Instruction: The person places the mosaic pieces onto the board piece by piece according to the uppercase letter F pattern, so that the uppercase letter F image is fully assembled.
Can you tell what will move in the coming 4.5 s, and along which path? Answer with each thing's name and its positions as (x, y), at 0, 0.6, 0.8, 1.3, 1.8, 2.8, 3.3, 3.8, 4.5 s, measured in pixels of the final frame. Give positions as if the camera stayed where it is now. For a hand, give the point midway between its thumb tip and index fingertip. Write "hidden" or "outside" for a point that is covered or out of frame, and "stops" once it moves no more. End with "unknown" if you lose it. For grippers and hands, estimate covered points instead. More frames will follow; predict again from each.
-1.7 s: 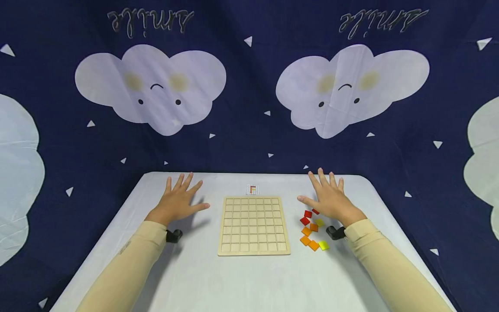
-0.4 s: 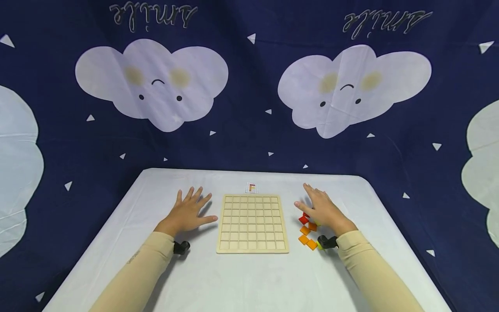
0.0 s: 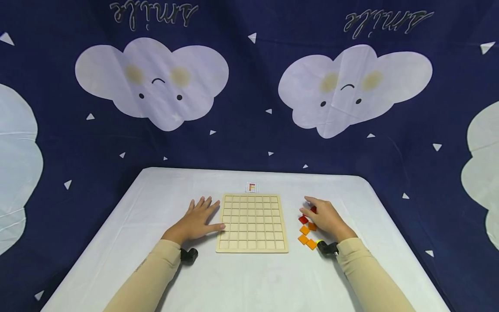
red square mosaic tile: (306, 213) (306, 213) (306, 213) (305, 213) (306, 211) (282, 205) (262, 206) (247, 206) (242, 205)
left hand: (222, 214) (232, 220) stops
right hand: (304, 204) (311, 211) (310, 212) (307, 213) (307, 211) (282, 205) (262, 205) (248, 205) (243, 205)

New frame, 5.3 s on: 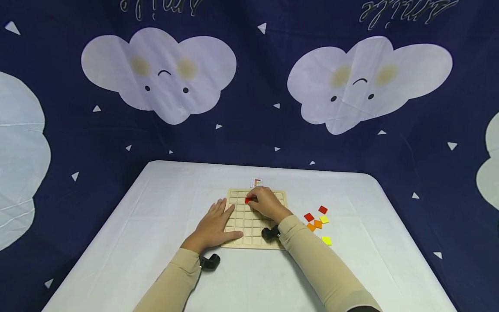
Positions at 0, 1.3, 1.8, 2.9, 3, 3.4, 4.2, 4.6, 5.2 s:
red square mosaic tile: (323, 210) hidden (323, 210) (323, 208) (323, 207) (316, 201) (290, 199) (279, 199) (266, 202)
right hand: (248, 200) (310, 198) (324, 209) (325, 208) (324, 207) (317, 202) (291, 200) (280, 200) (266, 202)

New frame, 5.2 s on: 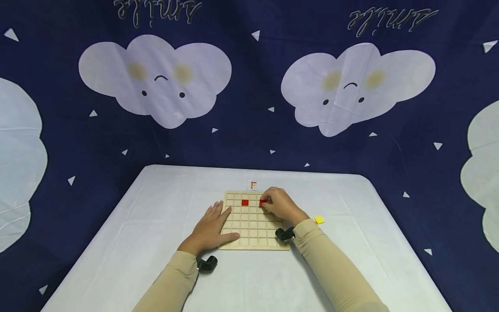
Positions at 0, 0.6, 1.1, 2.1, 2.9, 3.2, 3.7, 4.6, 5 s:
right hand: (262, 203) (255, 202) (253, 203) (255, 201) (288, 201) (303, 205) (305, 216) (303, 220) (302, 220)

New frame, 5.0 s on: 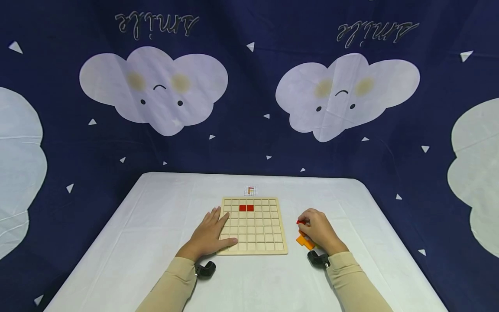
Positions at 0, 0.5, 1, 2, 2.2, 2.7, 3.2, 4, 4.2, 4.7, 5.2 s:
red square mosaic tile: (299, 222) (298, 219) (291, 216) (266, 208) (262, 208) (258, 206) stops
right hand: (299, 224) (297, 219) (290, 217) (266, 208) (262, 207) (257, 206) (257, 207) (258, 206) (262, 205) (283, 208) (302, 211)

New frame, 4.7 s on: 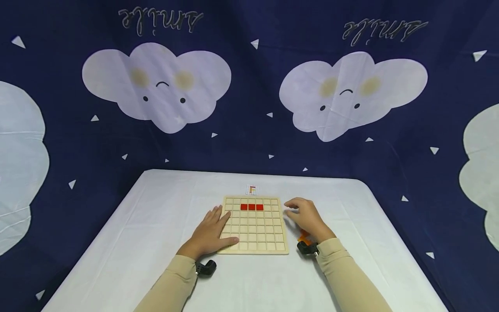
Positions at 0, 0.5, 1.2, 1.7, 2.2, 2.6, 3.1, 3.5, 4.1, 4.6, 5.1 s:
orange square mosaic tile: hidden (312, 228) (312, 228) (312, 229) (313, 228) (313, 228) (314, 226) (312, 225) (301, 219) (281, 218) (259, 215)
right hand: (286, 209) (304, 212) (315, 226) (313, 230) (316, 230) (315, 230) (316, 228) (315, 226) (302, 220) (283, 219) (261, 216)

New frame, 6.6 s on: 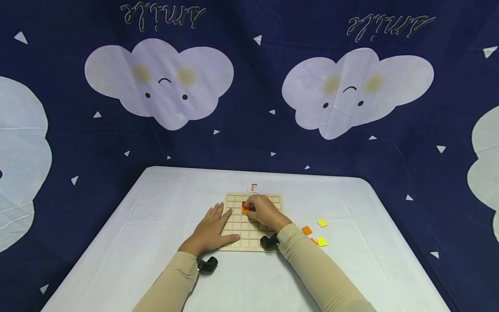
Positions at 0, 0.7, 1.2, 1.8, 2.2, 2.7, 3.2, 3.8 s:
right hand: (246, 211) (253, 212) (281, 214) (309, 217) (314, 224) (311, 231) stops

